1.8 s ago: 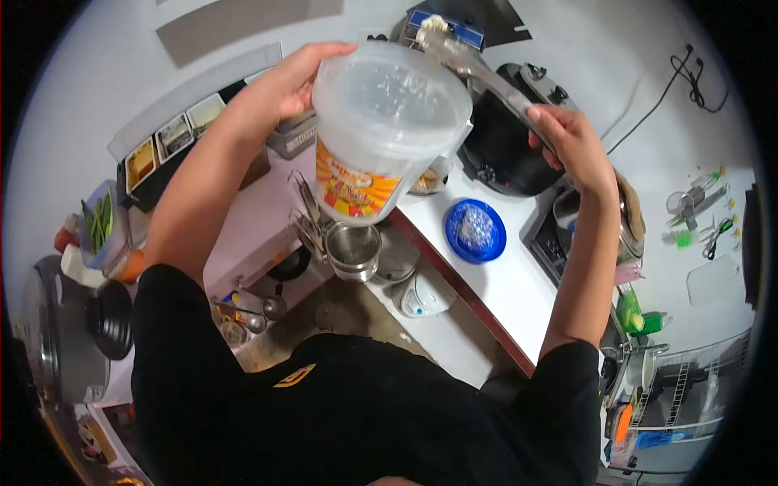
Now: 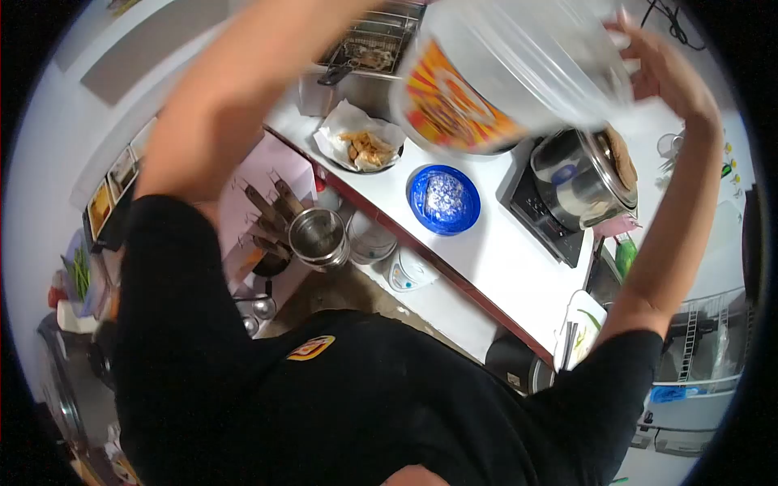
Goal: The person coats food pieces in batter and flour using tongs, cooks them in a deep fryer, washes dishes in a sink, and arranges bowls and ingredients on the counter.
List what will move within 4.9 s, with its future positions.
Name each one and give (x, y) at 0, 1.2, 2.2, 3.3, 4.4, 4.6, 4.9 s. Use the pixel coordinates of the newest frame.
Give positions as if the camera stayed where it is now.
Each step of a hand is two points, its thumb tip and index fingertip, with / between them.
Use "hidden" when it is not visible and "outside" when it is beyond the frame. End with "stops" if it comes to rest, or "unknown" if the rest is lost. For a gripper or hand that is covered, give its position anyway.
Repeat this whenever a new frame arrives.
translucent plastic tub with orange label: (504, 75) (506, 263) (365, 194) (372, 172) (318, 135) (318, 132) (330, 135)
large metal tongs: hidden (536, 288) (370, 210) (380, 170) (393, 52) (390, 34) (429, 47)
paper-lined black plate of fried food: (360, 141) (234, 269) (178, 255) stops
flour-coated food piece: hidden hidden (360, 163) (351, 162) (344, 40) (340, 43) hidden
flour-coated food piece: hidden hidden (337, 185) hidden (315, 143) (310, 142) (318, 147)
left hand: outside/(557, 0) (204, 294)/(212, 295) (322, 202)/(313, 176) (337, 185)/(328, 161) (282, 155)/(269, 139) (283, 150)/(271, 135) (293, 151)/(282, 135)
right hand: (626, 58)/(611, 70) (573, 233)/(560, 226) (379, 194)/(398, 170) (394, 206)/(400, 201) (409, 53)/(419, 63) (401, 38)/(415, 46) (469, 73)/(487, 68)

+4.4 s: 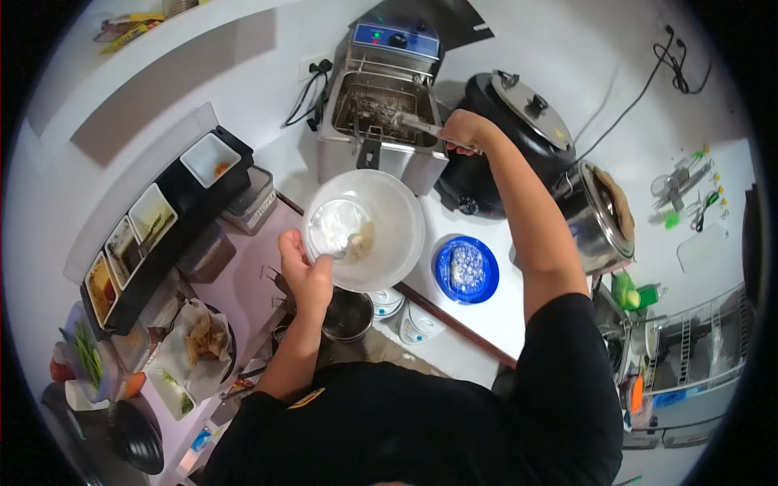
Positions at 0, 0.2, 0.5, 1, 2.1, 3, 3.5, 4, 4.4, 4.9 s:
translucent plastic tub with orange label: (363, 231) (365, 230) (380, 235) (411, 274) (418, 266) (422, 263) (430, 266) (434, 269) (427, 257) (426, 268)
large metal tongs: (428, 129) (428, 109) (508, 159) hidden (370, 246) (377, 225) (431, 225) (417, 216) (395, 214) (381, 241)
flour-coated food piece: (361, 241) (358, 241) (366, 246) (392, 253) (371, 249) (391, 236) (408, 244) (394, 252) (396, 241) (386, 256)
left hand: (325, 253)/(308, 234) (327, 249)/(311, 230) (340, 252)/(326, 233) (382, 296)/(373, 272) (387, 282)/(381, 259) (381, 276)/(375, 253) (403, 267)/(406, 244) (400, 264)/(402, 240) (393, 257)/(390, 234) (391, 266)/(388, 245)
right hand: (444, 131)/(455, 142) (438, 114)/(452, 123) (551, 212)/(559, 198) (426, 276)/(424, 271) (406, 277)/(406, 273) (418, 274)/(417, 272) (436, 260)/(438, 248) (429, 267)/(428, 256) (439, 269)/(442, 257) (427, 282)/(429, 276)

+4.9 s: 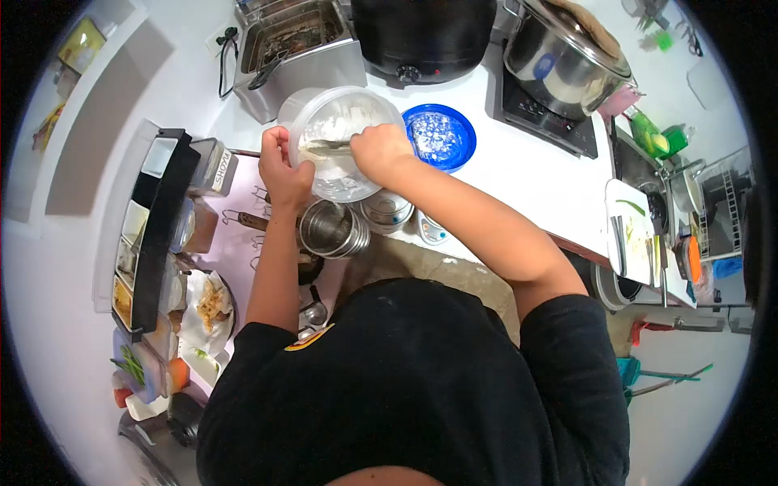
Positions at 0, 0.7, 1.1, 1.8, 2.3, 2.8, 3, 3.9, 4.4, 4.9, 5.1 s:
translucent plastic tub with orange label: (343, 142) (314, 108) (312, 91) (312, 91) (341, 102) (407, 97) stops
large metal tongs: (338, 147) (391, 39) (343, 11) (379, 20) (376, 87) (376, 87) hidden hidden hidden hidden hidden
round blue plastic lid: (438, 137) (438, 137) (438, 137) (438, 137) (438, 137) (537, 204) (595, 201) (637, 165) (639, 162) (640, 157) (644, 154)
small metal tongs: (619, 244) (619, 244) (619, 244) (619, 244) (619, 244) (619, 244) (619, 244) (670, 181) (673, 180) (675, 174) (674, 170)
flour-coated food piece: (316, 152) (283, 49) (268, 17) (263, 41) hidden hidden hidden hidden hidden hidden hidden
left hand: (308, 156)/(294, 138) (267, 95)/(278, 114) (269, 129)/(277, 134) (268, 121)/(267, 127) (299, 103)/(299, 105) (385, 102)/(372, 105) (522, 176)/(520, 177) (661, 143)/(660, 152) (665, 145)/(664, 156) (671, 151)/(665, 160) (677, 152)/(669, 161)
right hand: (364, 158)/(368, 153) (400, 42)/(410, 29) (331, 6)/(342, 0) (347, 14)/outside (433, 105)/(447, 102) (555, 247)/(564, 238) (617, 250)/(627, 241) (669, 205)/(673, 197) (674, 189)/(675, 183) (676, 187)/(675, 180) (674, 185)/(673, 177)

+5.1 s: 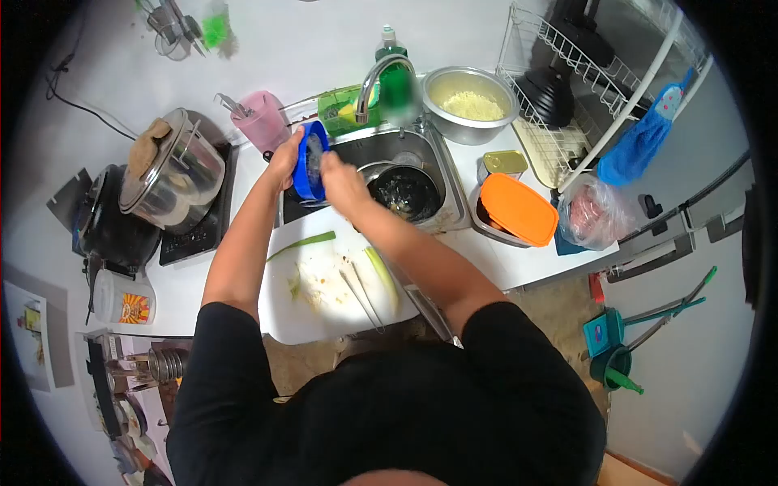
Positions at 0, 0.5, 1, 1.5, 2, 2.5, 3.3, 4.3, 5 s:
round blue plastic lid: (311, 160) (296, 146) (287, 144) (297, 146) (291, 149) (301, 141) (305, 143) (314, 150) (321, 145)
small metal tongs: (317, 153) (298, 160) (293, 157) (305, 146) (305, 170) (320, 162) (314, 153) (320, 155) (324, 151)
left hand: (306, 126)/(323, 142) (271, 125)/(295, 128) (258, 124)/(281, 127) (280, 131)/(296, 134) (276, 129)/(292, 137) (283, 124)/(299, 128) (315, 158)/(308, 140) (320, 167)/(317, 146) (316, 160)/(320, 143)
right hand: (333, 169)/(331, 159) (319, 175)/(316, 160) (310, 180)/(306, 165) (319, 165)/(320, 152) (328, 183)/(326, 172) (335, 180)/(334, 174) (330, 184)/(334, 180) (335, 181)/(339, 166) (332, 178)/(333, 160)

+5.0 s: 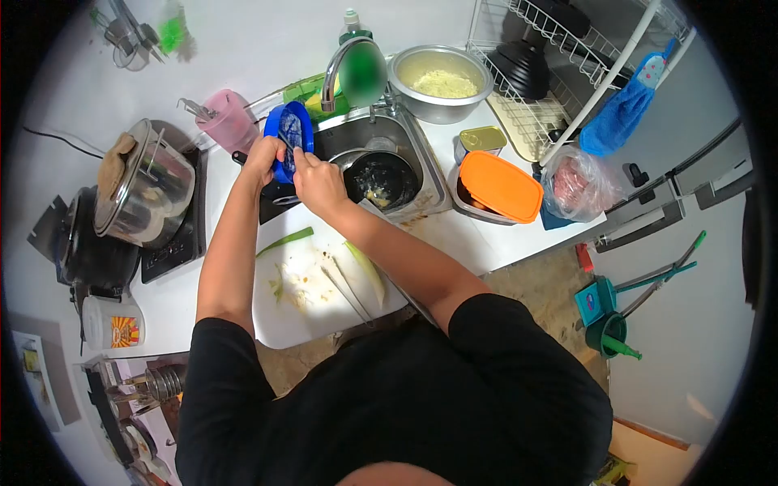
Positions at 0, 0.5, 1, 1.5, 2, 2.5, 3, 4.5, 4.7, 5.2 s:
round blue plastic lid: (289, 140) (292, 144) (290, 150) (293, 155) (292, 152) (297, 149) (294, 140) (284, 135) (292, 133) (276, 126)
small metal tongs: (292, 146) (298, 149) (301, 146) (303, 144) (303, 144) (313, 129) (300, 124) (302, 134) (305, 122) (302, 136)
left hand: (285, 155)/(288, 137) (289, 160)/(291, 145) (283, 154)/(280, 150) (281, 156)/(275, 154) (283, 155)/(279, 152) (287, 165)/(294, 143) (280, 153)/(277, 149) (288, 160)/(286, 142) (295, 166)/(291, 144) (283, 159)/(278, 141)
right hand: (302, 172)/(302, 153) (310, 174)/(311, 154) (316, 173)/(315, 154) (316, 169)/(315, 153) (318, 172)/(316, 153) (322, 151)/(321, 136) (311, 152)/(310, 135) (307, 151)/(309, 138) (308, 145)/(310, 132) (306, 163)/(308, 146)

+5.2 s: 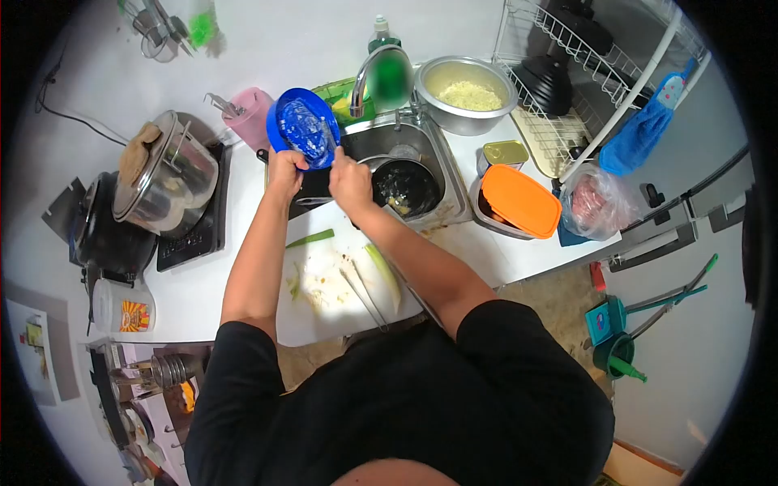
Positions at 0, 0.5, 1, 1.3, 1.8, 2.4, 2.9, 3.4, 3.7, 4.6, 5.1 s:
round blue plastic lid: (304, 128) (300, 119) (309, 128) (305, 125) (298, 118) (294, 123) (299, 133) (292, 135) (284, 133) (258, 178) (198, 311)
small metal tongs: (329, 139) (314, 153) (305, 126) (301, 126) (305, 152) (303, 163) (302, 151) (304, 164) (303, 162) (369, 191) hidden
left hand: (309, 160)/(305, 142) (302, 152)/(300, 122) (294, 156)/(298, 111) (294, 157)/(292, 111) (292, 154)/(284, 106) (281, 156)/(277, 110) (268, 159)/(281, 117) (259, 161)/(270, 119) (252, 160)/(260, 116) (258, 185)/(253, 172) (185, 331)/(192, 302)
right hand: (332, 166)/(335, 149) (333, 174)/(333, 159) (334, 142)/(329, 136) (327, 150)/(323, 142) (330, 161)/(328, 156) (336, 171)/(326, 157) (338, 142)/(319, 143) (337, 153)/(317, 152) (342, 153)/(323, 149) (392, 191)/(386, 181) (219, 297)/(183, 285)

